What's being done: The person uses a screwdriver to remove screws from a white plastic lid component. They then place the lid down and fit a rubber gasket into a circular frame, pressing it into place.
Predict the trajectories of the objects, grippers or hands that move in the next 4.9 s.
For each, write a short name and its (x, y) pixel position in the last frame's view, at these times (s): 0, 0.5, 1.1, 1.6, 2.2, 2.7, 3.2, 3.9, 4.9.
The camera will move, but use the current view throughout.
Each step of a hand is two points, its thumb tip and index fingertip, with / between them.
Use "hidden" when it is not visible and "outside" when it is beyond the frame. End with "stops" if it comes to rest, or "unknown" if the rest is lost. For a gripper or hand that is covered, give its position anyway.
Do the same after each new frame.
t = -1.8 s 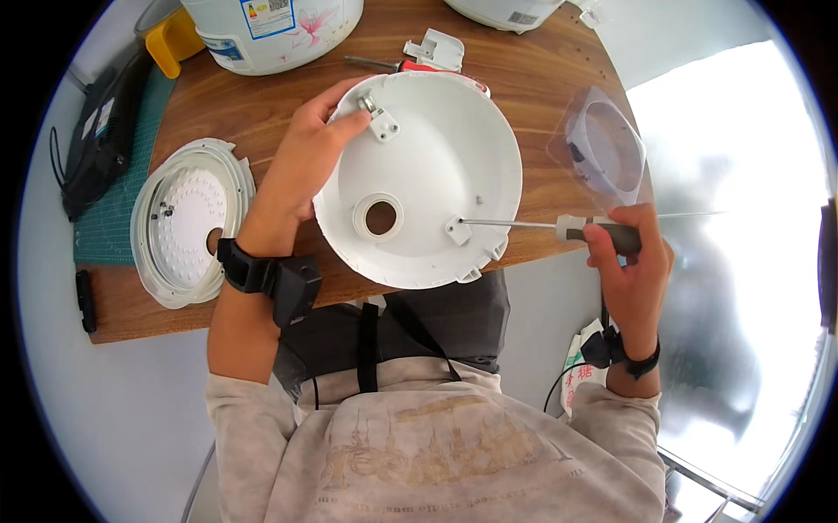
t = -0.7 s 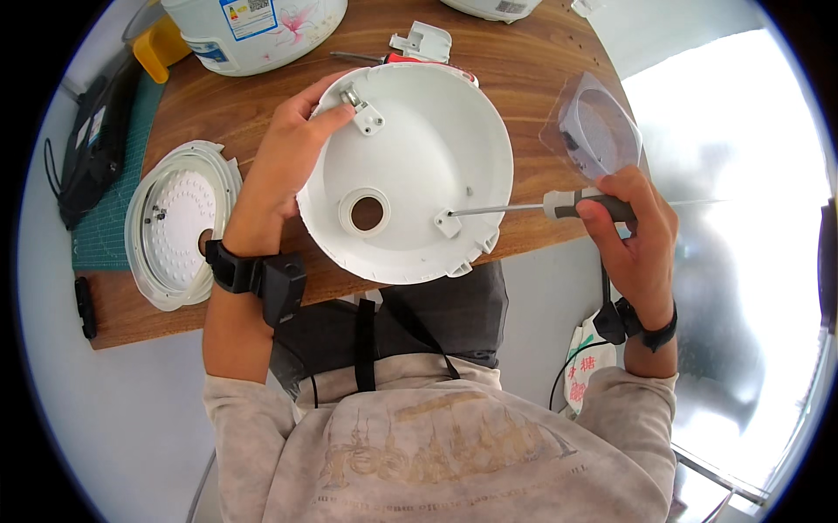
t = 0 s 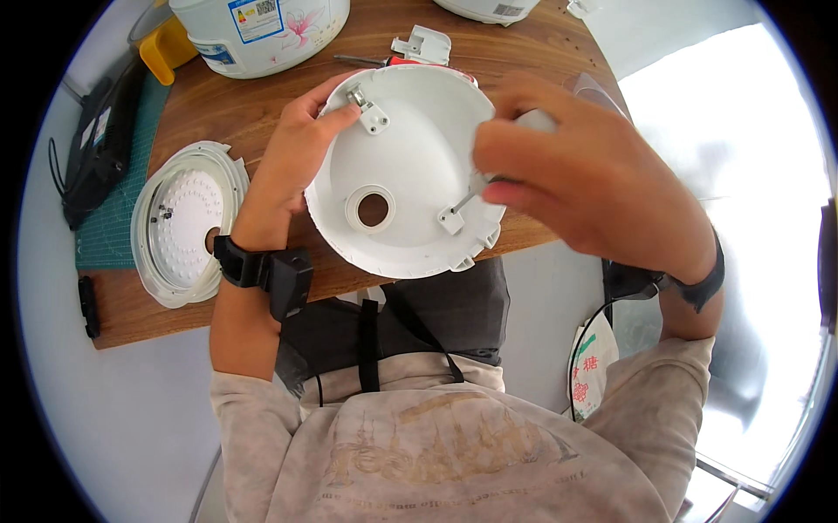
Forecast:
grey-handled screwdriver: (492, 177) (494, 180) (557, 209) (548, 195) (516, 187) (514, 197) (494, 217) (503, 236) (559, 237)
right hand: (497, 183)/(483, 160) (493, 198)/(497, 148) (567, 203)/(612, 199) (567, 193)/(599, 175) (537, 198)/(555, 162) (513, 203)/(543, 171) (500, 257)/(500, 248) (500, 257)/(544, 233) (597, 262)/(604, 242)

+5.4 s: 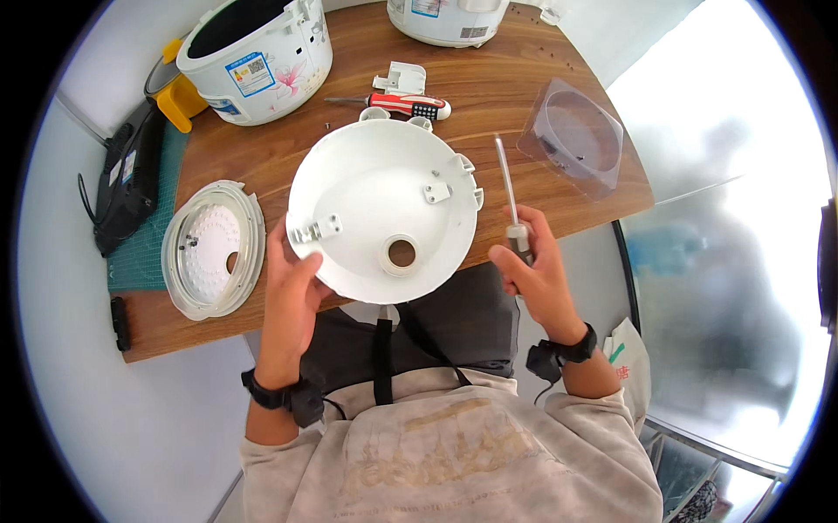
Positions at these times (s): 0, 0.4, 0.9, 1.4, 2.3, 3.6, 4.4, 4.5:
white plastic lid: (382, 211) (383, 229) (383, 230) (387, 233) (401, 224) (403, 225) stops
grey-handled screwdriver: (515, 225) (501, 202) (474, 196) (490, 186) (459, 190) (426, 156) (437, 147) (437, 146)
left hand: (314, 251)/(297, 213) (320, 326)/(316, 288) (273, 188)/(294, 183) (334, 162)/(361, 142) (343, 186)/(362, 137) (341, 187)/(365, 136) (346, 188)/(372, 141) (347, 188)/(372, 141)
right hand: (494, 252)/(505, 217) (468, 226)/(494, 193) (462, 221)/(467, 188) (476, 209)/(482, 176) (482, 200)/(471, 177) (451, 143)/(457, 123) (452, 126)/(484, 118) (451, 125)/(484, 119)

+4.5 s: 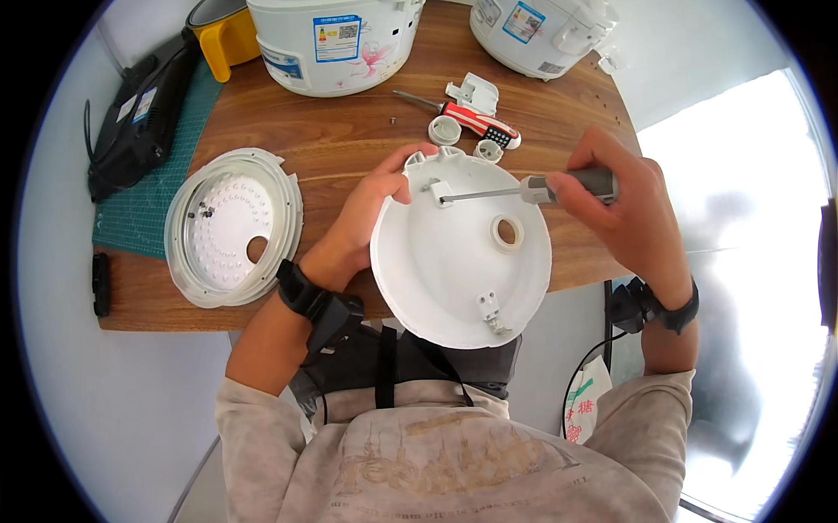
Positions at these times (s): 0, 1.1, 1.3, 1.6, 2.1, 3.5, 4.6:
grey-handled screwdriver: (533, 190) (519, 184) (524, 181) (540, 176) (531, 165) (508, 142) (553, 221)
right hand: (555, 176)/(583, 178) (536, 180)/(572, 171) (544, 166)/(571, 163) (564, 168)/(575, 165) (558, 156)/(557, 142) (507, 114)/(545, 96) (565, 246)/(570, 217)

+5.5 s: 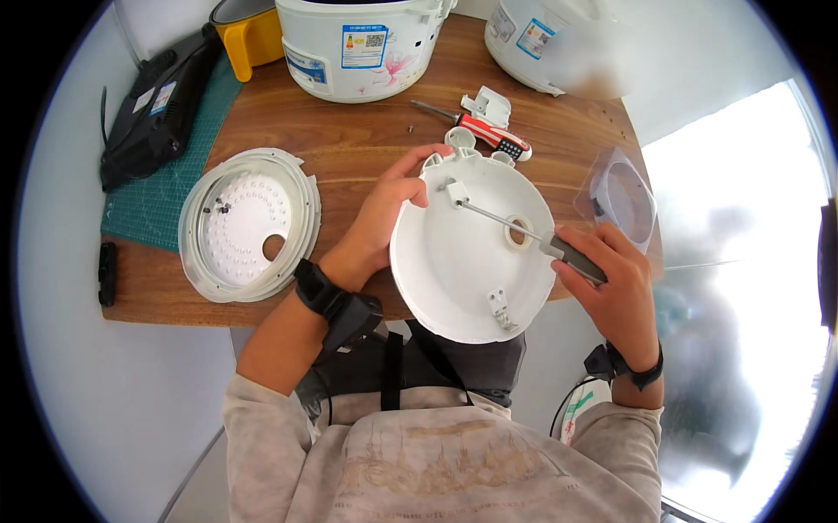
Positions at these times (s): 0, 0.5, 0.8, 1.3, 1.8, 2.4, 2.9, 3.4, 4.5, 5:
grey-handled screwdriver: (546, 243) (542, 219) (541, 209) (541, 208) (544, 193) (571, 197) (562, 215) (562, 214) (546, 163) (554, 180)
right hand: (560, 268)/(564, 232) (565, 229)/(575, 195) (560, 207)/(581, 202) (559, 210)/(580, 203) (565, 195)/(588, 172) (596, 191)/(597, 194) (590, 208)/(589, 212) (587, 206)/(589, 206) (552, 137)/(583, 125) (575, 170)/(582, 159)

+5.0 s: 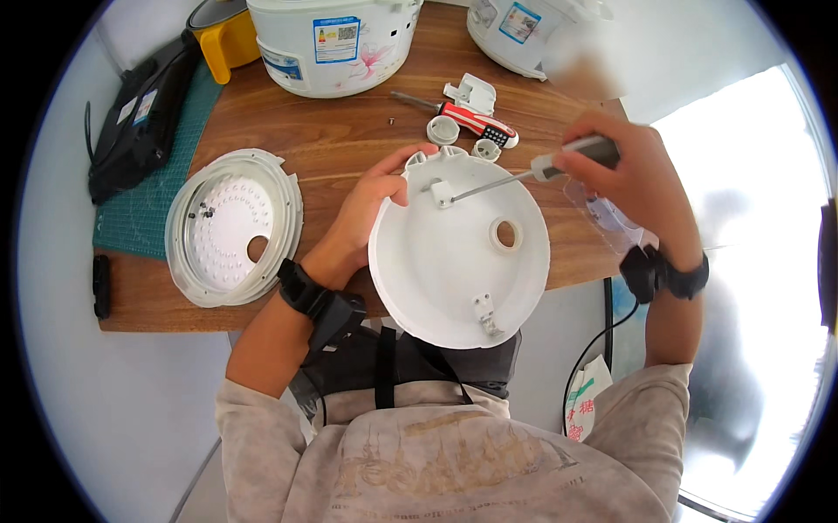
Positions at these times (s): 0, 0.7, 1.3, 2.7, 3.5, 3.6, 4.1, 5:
grey-handled screwdriver: (542, 167) (541, 213) (546, 213) (527, 199) (529, 182) (526, 178) (514, 172) (559, 214)
right hand: (563, 157)/(570, 146) (562, 235)/(553, 197) (567, 234)/(555, 195) (550, 187)/(582, 187) (552, 181)/(576, 150) (549, 173)/(573, 142) (528, 147)/(552, 122) (568, 234)/(570, 213)

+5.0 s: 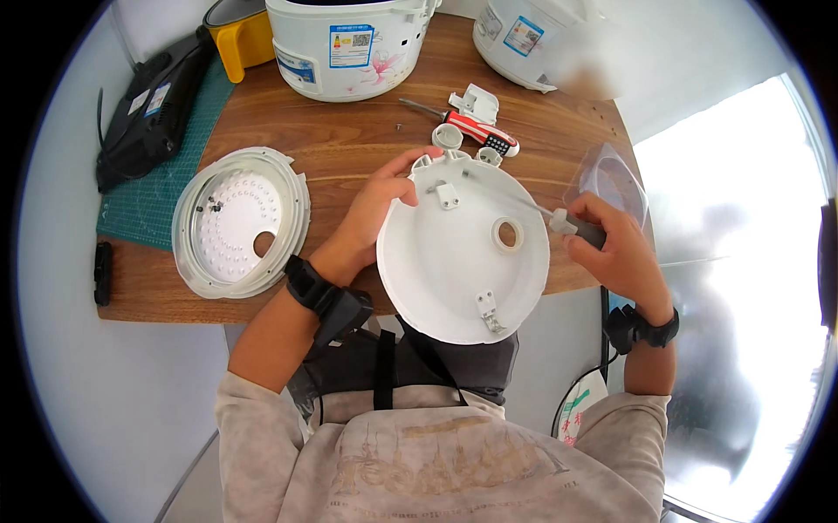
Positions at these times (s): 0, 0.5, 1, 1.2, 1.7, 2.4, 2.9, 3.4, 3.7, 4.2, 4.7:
grey-handled screwdriver: (558, 220) (538, 223) (539, 221) (538, 207) (532, 182) (537, 190) (531, 175) (541, 201) (557, 218) (541, 228) (539, 232)
right hand: (566, 238)/(568, 219) (547, 236)/(550, 217) (548, 233)/(550, 211) (552, 217)/(547, 187) (550, 164)/(566, 148) (556, 182)/(578, 171) (549, 168)/(574, 136) (563, 212)/(568, 198) (564, 239)/(578, 218) (552, 238)/(554, 222) (548, 241)/(550, 228)

